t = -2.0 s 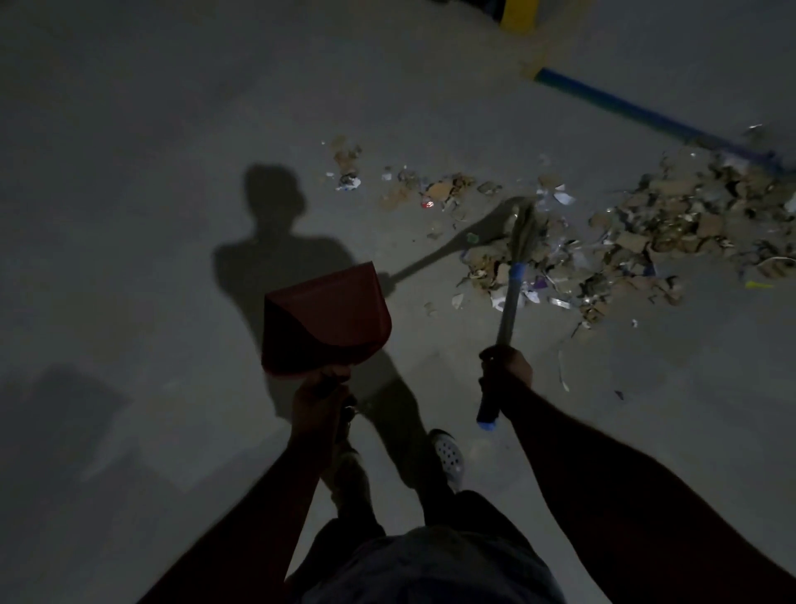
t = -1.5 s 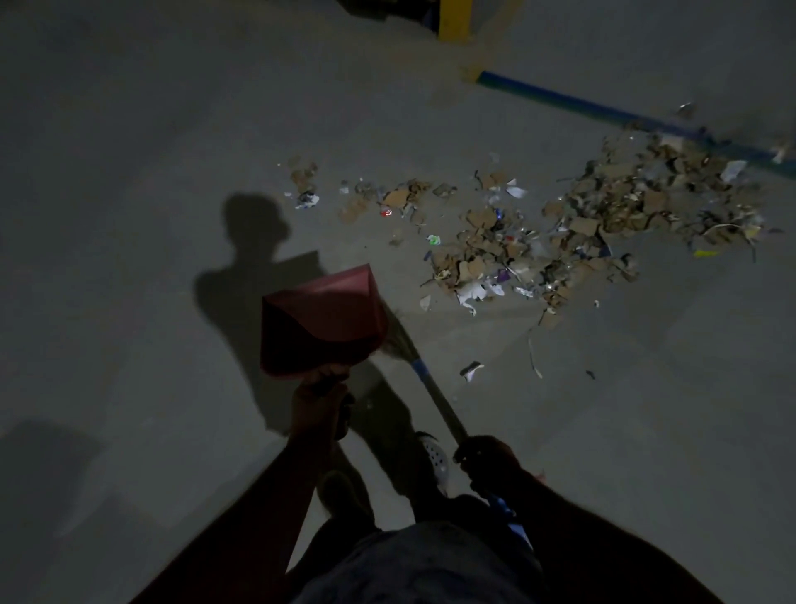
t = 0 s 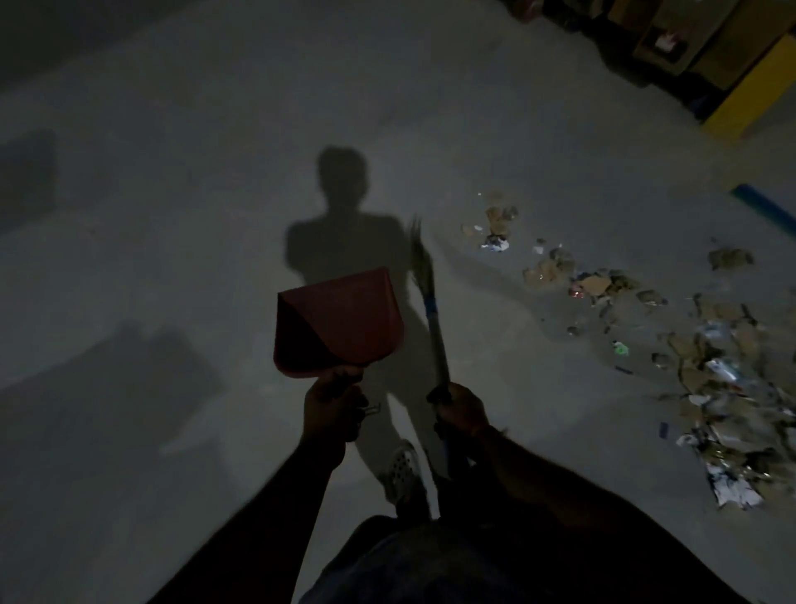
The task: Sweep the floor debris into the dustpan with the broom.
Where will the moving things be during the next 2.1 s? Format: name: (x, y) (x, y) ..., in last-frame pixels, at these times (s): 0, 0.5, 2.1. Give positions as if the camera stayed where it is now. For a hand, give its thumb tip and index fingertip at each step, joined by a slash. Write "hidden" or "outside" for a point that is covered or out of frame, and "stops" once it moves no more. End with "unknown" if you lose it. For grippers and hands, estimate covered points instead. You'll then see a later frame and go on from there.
red plastic dustpan: (338, 324) (378, 250) (473, 139)
grass broom with grey and blue handle: (435, 334) (460, 301) (521, 200)
pile of cardboard and paper scraps: (734, 386) (734, 386) (746, 297)
left hand: (357, 392)/(361, 381) (390, 312)/(393, 302) (457, 182)/(466, 177)
right hand: (433, 401)/(428, 399) (461, 347)/(456, 351) (503, 228)/(494, 233)

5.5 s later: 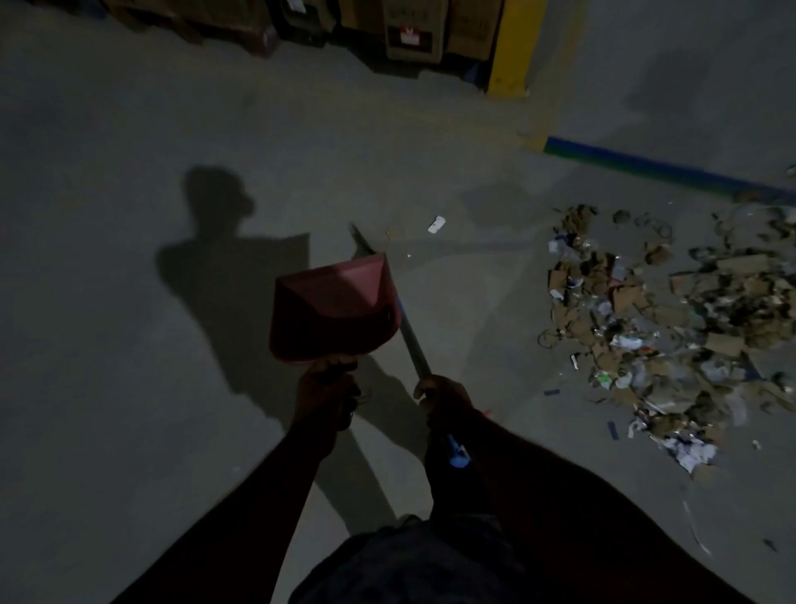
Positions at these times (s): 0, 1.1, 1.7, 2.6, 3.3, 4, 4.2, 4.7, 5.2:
red plastic dustpan: (335, 311) (423, 85) (580, 32) outside outside outside outside outside outside
grass broom with grey and blue handle: (409, 338) (500, 192) (665, 182) outside (722, 193) (703, 228) (743, 196) (696, 216) (661, 132)
pile of cardboard and paper scraps: (672, 330) (672, 330) (757, 163) outside outside outside outside outside outside
left hand: (348, 382)/(354, 367) (414, 147)/(420, 135) (549, 90)/(562, 79) outside (773, 58)/(791, 61) outside outside (795, 99)/outside (790, 6)/outside
right hand: (426, 402)/(417, 397) (483, 243)/(474, 241) (629, 208)/(621, 217) (732, 127)/(730, 115) (644, 171)/(644, 166) (641, 208)/(634, 213) (648, 201)/(653, 190) (602, 184)/(611, 175) (619, 101)/(609, 110)

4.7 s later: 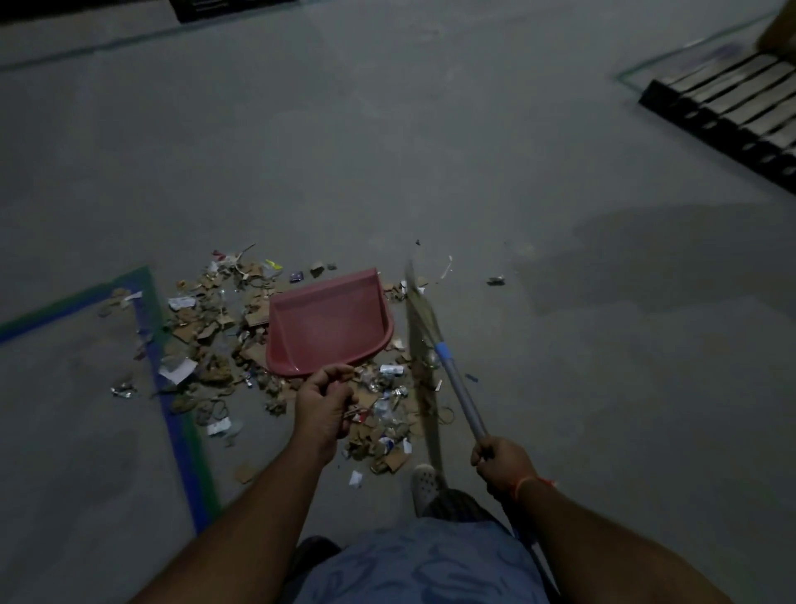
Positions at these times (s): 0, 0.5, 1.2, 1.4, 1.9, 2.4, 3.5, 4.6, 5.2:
red plastic dustpan: (328, 325) (183, 414) (32, 532) (76, 539) (208, 587) (125, 581) (218, 467) (387, 337) (443, 239)
grass broom with grey and blue handle: (454, 377) (346, 486) (166, 471) (204, 496) outside (254, 587) (391, 505) (452, 378) (558, 291)
pile of cardboard and paper scraps: (261, 355) (168, 362) (71, 419) (69, 443) (128, 482) (113, 464) (129, 417) (270, 340) (260, 316)
left hand: (348, 392)/(352, 376) (195, 493)/(204, 478) outside/(67, 595) outside outside outside (226, 555)/(235, 539) (397, 404)/(404, 392) (450, 291)/(456, 280)
right hand: (493, 467)/(478, 470) (345, 568)/(355, 569) (229, 562)/(207, 570) outside outside outside outside (492, 471)/(479, 471) (557, 333)/(555, 337)

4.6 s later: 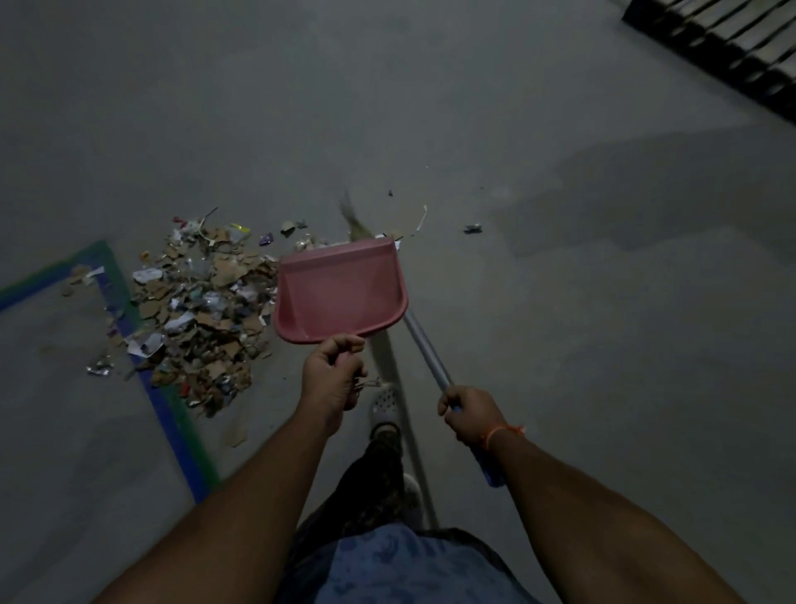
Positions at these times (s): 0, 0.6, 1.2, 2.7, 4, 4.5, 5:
red plastic dustpan: (340, 293) (399, 184) (409, 153) (23, 320) outside (48, 249) (230, 169)
grass broom with grey and blue handle: (415, 330) (525, 233) (460, 207) (136, 279) (8, 267) (181, 207) (372, 167)
pile of cardboard and paper scraps: (211, 305) (226, 282) (226, 282) (122, 285) (117, 320) (84, 312) (84, 312)
left hand: (356, 360)/(362, 348) (410, 241)/(415, 228) (433, 200)/(435, 189) (106, 328)/(87, 317) (4, 335)/outside (133, 272)/(125, 261) (286, 205)/(281, 192)
right hand: (458, 416)/(445, 417) (525, 276)/(523, 280) (531, 257)/(523, 256) (189, 294)/(188, 293) (137, 254)/(131, 266) (268, 228)/(261, 240) (423, 197)/(421, 205)

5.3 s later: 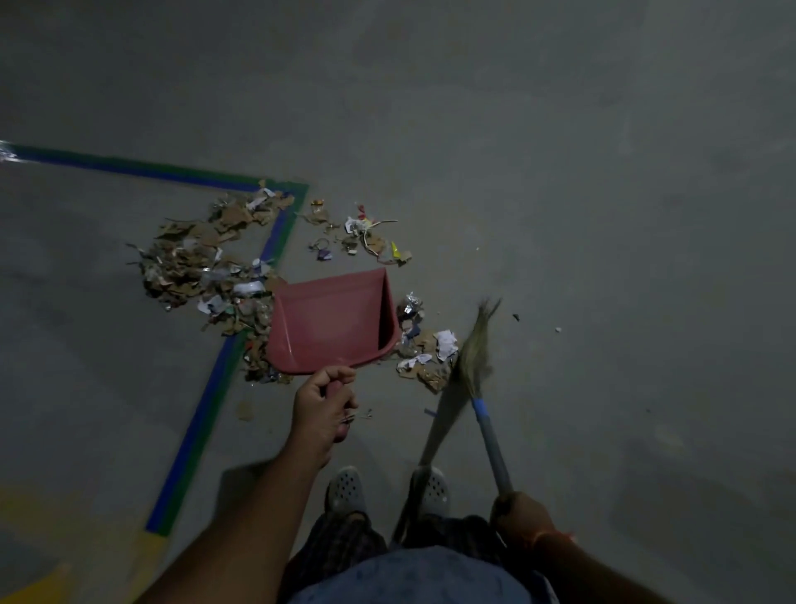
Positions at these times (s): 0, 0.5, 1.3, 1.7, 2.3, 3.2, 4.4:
red plastic dustpan: (332, 324) (217, 317) (172, 294) (183, 377) (64, 402) outside outside
grass broom with grey and blue handle: (485, 427) (357, 371) (259, 363) (349, 467) (261, 462) (60, 330) (198, 595)
pile of cardboard and paper scraps: (230, 274) (192, 257) (96, 270) (43, 348) outside outside outside
left hand: (347, 395)/(353, 380) (235, 381)/(240, 367) (186, 364)/(188, 350) (188, 461)/(197, 445) (76, 482)/(80, 466) outside outside
right hand: (495, 512)/(497, 520) (354, 445)/(357, 445) (271, 423)/(261, 431) (340, 557)/(326, 567) (240, 538)/(246, 536) (94, 404)/(95, 407) outside

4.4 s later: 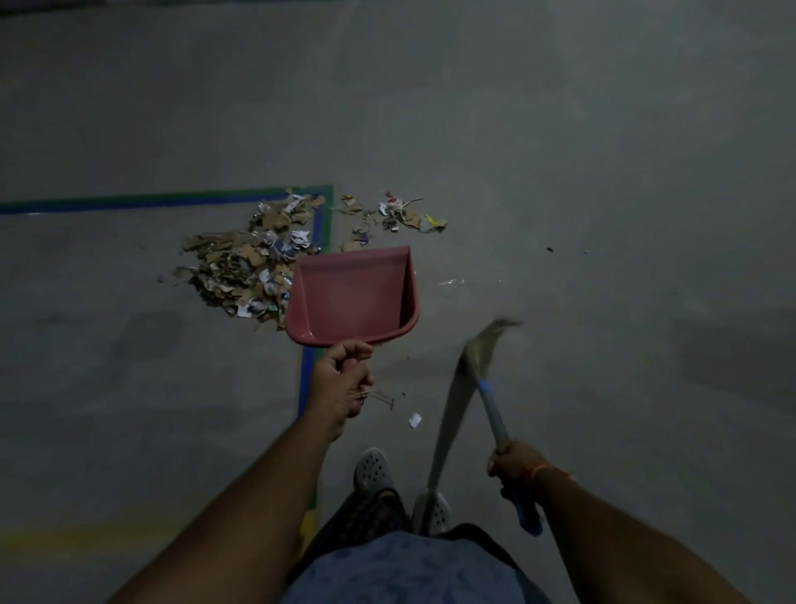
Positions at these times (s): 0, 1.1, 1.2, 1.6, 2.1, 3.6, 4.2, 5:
red plastic dustpan: (353, 298) (150, 189) (138, 191) (133, 206) (196, 232) (96, 234) (193, 227) (279, 204)
grass broom with grey and blue handle: (490, 406) (230, 291) (215, 276) (217, 289) (275, 336) (145, 344) (304, 388) (345, 300)
pile of cardboard and paper scraps: (255, 268) (125, 122) (111, 118) (100, 135) (68, 203) outside (242, 261) (242, 261)
left hand: (363, 369)/(370, 354) (158, 245)/(162, 232) (146, 246)/(148, 233) (142, 263)/(146, 250) (191, 292)/(196, 282) (80, 290)/(83, 280) (177, 287)/(182, 277) (265, 257)/(273, 248)
right hand: (497, 467)/(496, 473) (236, 342)/(237, 340) (228, 330)/(226, 330) (239, 359)/(235, 364) (264, 432)/(255, 432) (101, 451)/(107, 450) (263, 475)/(246, 476) (338, 392)/(323, 392)

